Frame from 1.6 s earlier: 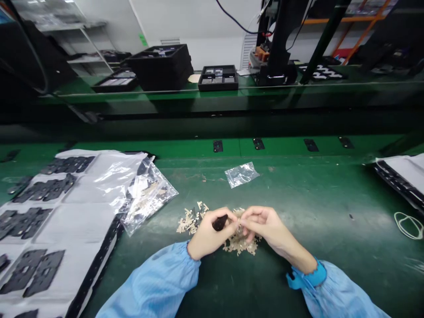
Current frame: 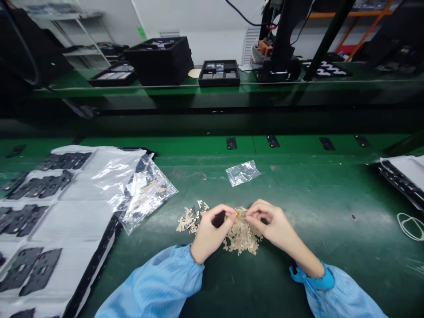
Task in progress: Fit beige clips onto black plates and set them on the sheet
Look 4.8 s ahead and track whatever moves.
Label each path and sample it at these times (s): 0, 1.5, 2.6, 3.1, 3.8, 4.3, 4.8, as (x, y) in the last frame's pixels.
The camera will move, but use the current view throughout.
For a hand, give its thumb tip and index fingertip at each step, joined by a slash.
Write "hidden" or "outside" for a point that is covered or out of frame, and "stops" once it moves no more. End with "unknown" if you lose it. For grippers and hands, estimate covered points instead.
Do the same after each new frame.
black plastic plate: (219, 218) (225, 225) (219, 223) (217, 220) (222, 231) (220, 224) (220, 218)
small black clip with beige backing: (240, 215) (249, 207) (240, 216) (239, 215) (242, 213) (239, 212) (243, 210)
right hand: (248, 217)/(245, 219) (252, 207)/(252, 208) (240, 221)/(241, 223) (240, 221)/(241, 225) (243, 215)/(244, 217) (243, 219)/(240, 214) (246, 215)/(246, 215)

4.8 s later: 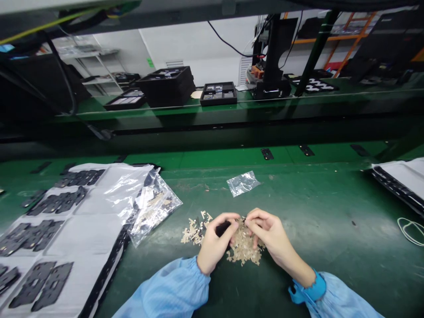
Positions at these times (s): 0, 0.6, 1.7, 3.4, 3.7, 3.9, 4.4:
black plastic plate: (223, 228) (223, 214) (225, 214) (221, 153) stops
black plastic plate: (121, 159) (121, 159) (121, 159) (148, 144) (170, 145) (175, 152) (223, 210)
small black clip with beige backing: (243, 218) (234, 218) (240, 207) hidden hidden (259, 187) (240, 217)
left hand: (236, 223)/(238, 220) (225, 211)/(224, 205) (225, 212)/(226, 209) (154, 140)/(154, 140) (172, 148)/(177, 148) (181, 157)/(184, 156) (230, 207)/(225, 204)
right hand: (246, 222)/(247, 223) (245, 222)/(240, 236) (250, 221)/(244, 207) unknown

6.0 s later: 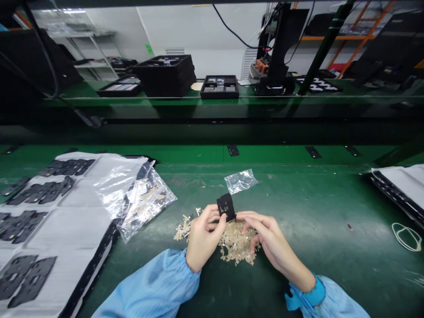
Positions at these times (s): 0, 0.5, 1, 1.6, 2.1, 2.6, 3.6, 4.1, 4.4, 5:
black plastic plate: (226, 208) (229, 211) (230, 212) (229, 216) (226, 213) (229, 217) (228, 230) (246, 224) (239, 208) (198, 153)
small black clip with beige backing: (235, 216) (239, 219) (240, 222) (240, 225) hidden hidden hidden hidden hidden hidden
left hand: (227, 216)/(226, 210) (230, 219)/(229, 213) (233, 220)/(231, 215) (232, 221)/(229, 217) (230, 217)/(229, 211) (233, 222)/(232, 216) (233, 230)/(239, 230) (242, 235)/(244, 212) (234, 209)/(233, 202) (194, 152)/(191, 148)
right hand: (246, 217)/(237, 215) (242, 220)/(240, 220) (241, 221)/(241, 224) (242, 227)/(236, 221) (241, 221)/(238, 217) (243, 219)/(240, 217) (250, 233)/(236, 228) (248, 226)/(241, 220) (251, 231)/(236, 223) (249, 223)/(241, 207)

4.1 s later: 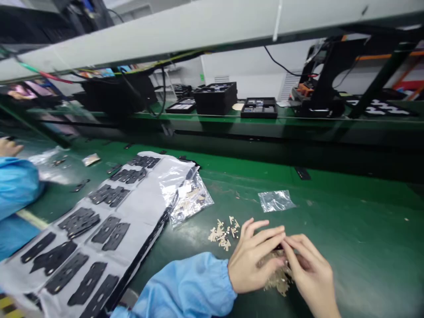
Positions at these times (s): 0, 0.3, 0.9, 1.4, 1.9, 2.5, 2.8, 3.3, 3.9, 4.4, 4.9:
black plastic plate: (278, 247) (271, 229) (235, 166) (247, 168) stops
black plastic plate: (101, 296) (101, 296) (101, 296) (102, 293) (107, 282) (253, 282) (241, 261) (201, 236) (226, 222) (217, 213) (253, 232)
left hand: (279, 255)/(283, 232) (270, 227)/(268, 221) (234, 165)/(232, 161) (106, 265)/(109, 267) (85, 308)/(105, 294) (249, 308)/(245, 263) (245, 246)/(254, 238) (217, 226)/(218, 228) (233, 220)/(231, 219) (226, 211)/(226, 215) (272, 229)/(276, 231)
right hand: (284, 249)/(278, 240) (286, 257)/(272, 241) (284, 246)/(277, 228) unknown

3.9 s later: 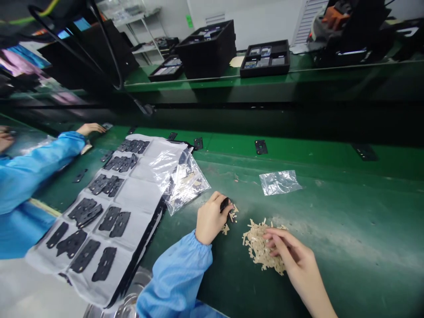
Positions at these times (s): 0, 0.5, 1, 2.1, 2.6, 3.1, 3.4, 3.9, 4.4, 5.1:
black plastic plate: (225, 205) (214, 199) (251, 221) (250, 224) (250, 226) stops
left hand: (231, 205)/(229, 204) (222, 198)/(223, 201) (272, 223)/(276, 223) (267, 226)/(269, 232) (265, 230)/(267, 234) stops
right hand: (274, 237)/(265, 233) (274, 237)/(265, 234) (277, 223)/(272, 218) (276, 228)/(271, 230) (276, 231)/(270, 233) stops

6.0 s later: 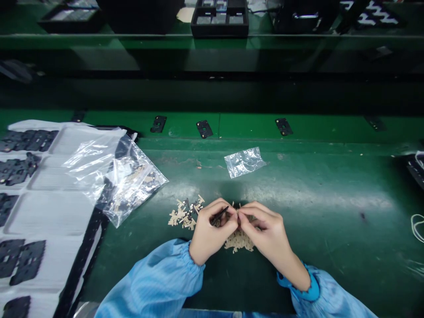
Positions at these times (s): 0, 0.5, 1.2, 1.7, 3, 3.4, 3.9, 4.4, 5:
black plastic plate: (219, 216) (220, 217) (223, 220) (220, 218) (217, 222) (216, 219) (212, 216) (210, 217) (216, 223)
left hand: (234, 215)/(237, 221) (233, 218)/(237, 222) (236, 215)/(238, 219) (237, 214)/(239, 221) (233, 213)/(237, 218) (233, 212)/(235, 217) (229, 208)/(231, 212) (228, 209)/(230, 213) (233, 215)/(237, 218)
right hand: (242, 216)/(236, 218) (243, 218)/(234, 218) (243, 214)/(238, 216) (243, 216)/(239, 217) (241, 215)/(241, 218) (240, 215)/(241, 218) (247, 212)/(247, 212) (250, 217)/(239, 216) (242, 215)/(243, 218)

